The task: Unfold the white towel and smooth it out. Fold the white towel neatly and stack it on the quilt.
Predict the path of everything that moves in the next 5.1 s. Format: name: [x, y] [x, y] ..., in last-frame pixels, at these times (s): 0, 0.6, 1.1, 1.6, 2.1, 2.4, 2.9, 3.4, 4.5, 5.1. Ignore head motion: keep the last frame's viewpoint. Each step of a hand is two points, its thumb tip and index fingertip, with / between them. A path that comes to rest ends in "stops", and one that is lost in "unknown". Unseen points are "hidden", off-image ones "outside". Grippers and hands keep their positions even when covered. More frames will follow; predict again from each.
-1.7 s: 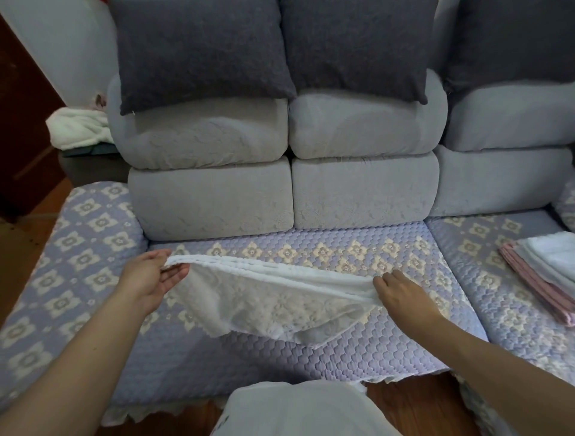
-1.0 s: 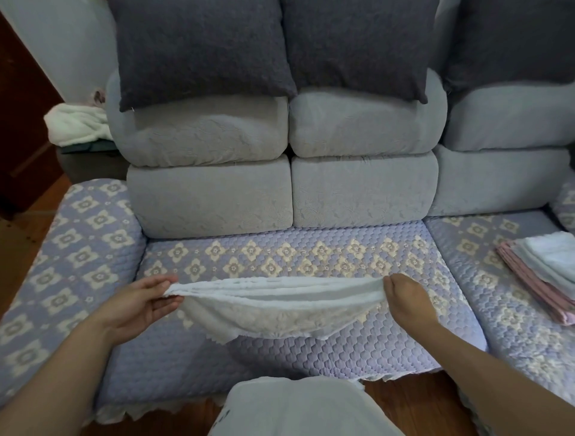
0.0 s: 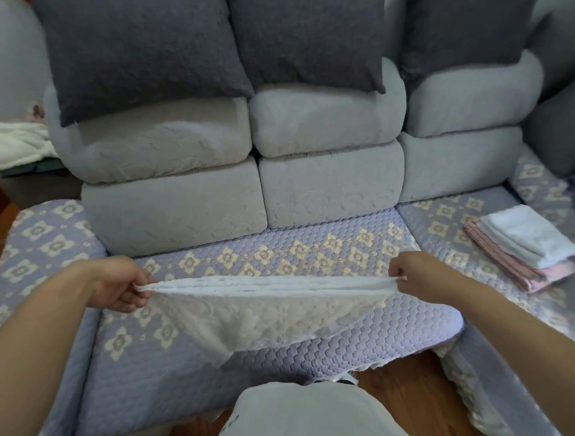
white embossed towel: [270, 313] [380, 244] [455, 159] [403, 197] [436, 164] [428, 181] [345, 280] [323, 304] [340, 281] [340, 282]
left hand: [142, 289]/[153, 290] [281, 192]/[291, 194] [335, 148]/[342, 151] [319, 98]/[325, 92] [346, 82]/[351, 101] [321, 163]/[324, 162] [270, 295]/[276, 293] [251, 319]/[250, 324] [331, 250]/[326, 240] [332, 250]/[327, 240]
right hand: [400, 279]/[395, 281] [494, 234]/[487, 236] [557, 221]/[563, 223] outside outside [543, 252]/[551, 250] [386, 364]/[390, 360] [394, 380]/[393, 379] [396, 267]/[400, 277] [399, 261]/[403, 267]

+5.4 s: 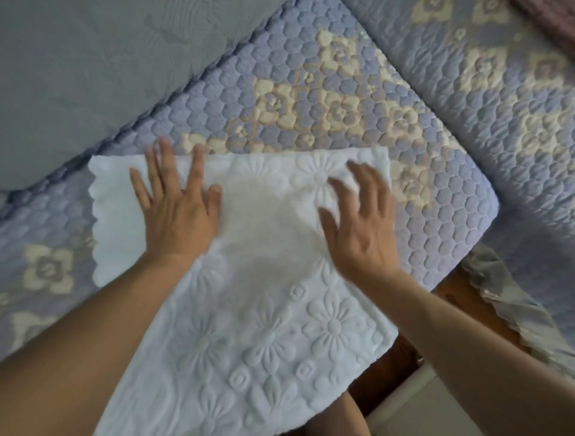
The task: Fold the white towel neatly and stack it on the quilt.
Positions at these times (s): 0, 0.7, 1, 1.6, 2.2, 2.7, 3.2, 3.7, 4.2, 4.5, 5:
white embossed towel: [247, 279] [244, 284] [248, 309] [249, 308] [251, 302] [247, 316] [246, 307] [251, 336] [269, 367] [263, 383] [255, 297]
left hand: [215, 189]/[195, 150] [135, 406]/[94, 404] [110, 428]/[117, 419] outside outside outside outside outside outside outside [84, 267]/[73, 275]
right hand: [328, 202]/[339, 178] [364, 354]/[360, 343] [406, 407]/[392, 398] [339, 320]/[334, 290] outside [358, 404]/[351, 376] [335, 383]/[326, 358] outside outside [474, 352]/[461, 332] [390, 212]/[391, 225]

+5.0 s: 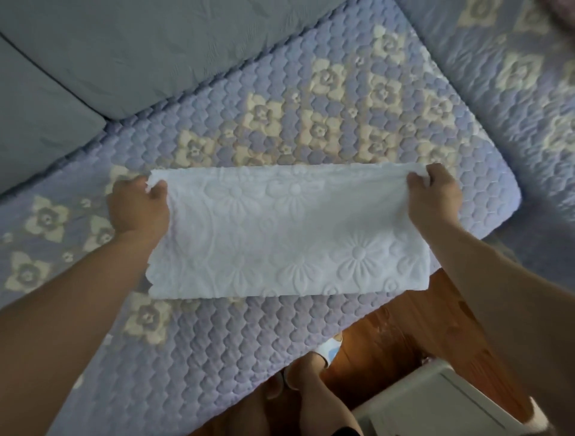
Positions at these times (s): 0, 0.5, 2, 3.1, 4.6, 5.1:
white embossed towel: [287, 231] [295, 223] [284, 219] [283, 221] [351, 216] [355, 218]
left hand: [159, 179]/[145, 189] [211, 188]/[196, 168] [259, 169]/[260, 166] [254, 203]/[248, 175] [337, 226]/[325, 196] [393, 243]/[374, 208]
right hand: [416, 174]/[416, 184] [408, 165]/[428, 151] [301, 163]/[288, 159] [331, 178]/[347, 154] [394, 192]/[394, 179] [388, 180]/[397, 154]

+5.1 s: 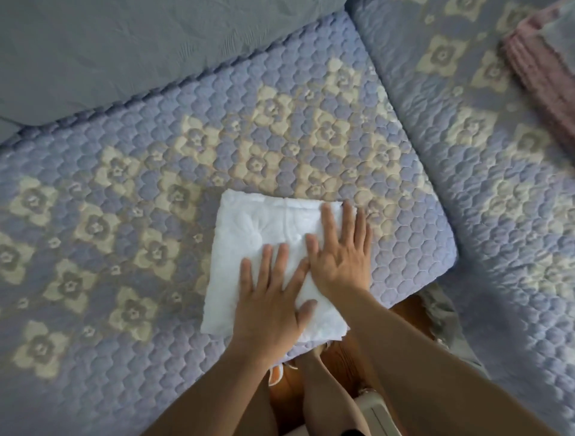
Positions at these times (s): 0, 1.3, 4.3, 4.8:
stack of folded pink and white linens: [548, 72] [548, 72] hidden outside
left hand: [311, 298]/[300, 256] outside unknown

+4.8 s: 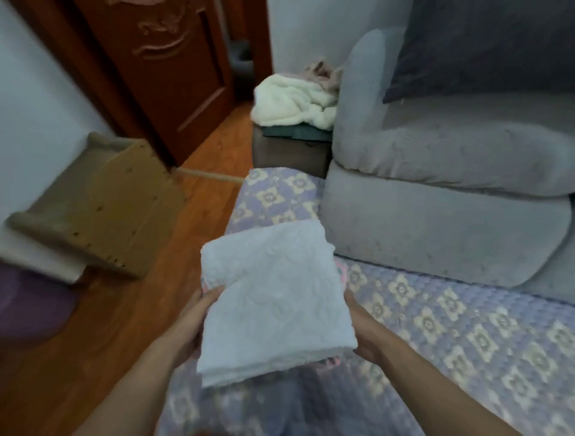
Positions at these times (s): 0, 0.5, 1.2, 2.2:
white embossed towel: [272, 298] [251, 179] [245, 169] [245, 169]
stack of folded pink and white linens: [279, 313] [263, 202] [269, 207] [262, 196]
left hand: [228, 281]/[229, 277] [236, 178]/[237, 186] [283, 195]/[283, 176] [260, 178]/[258, 162]

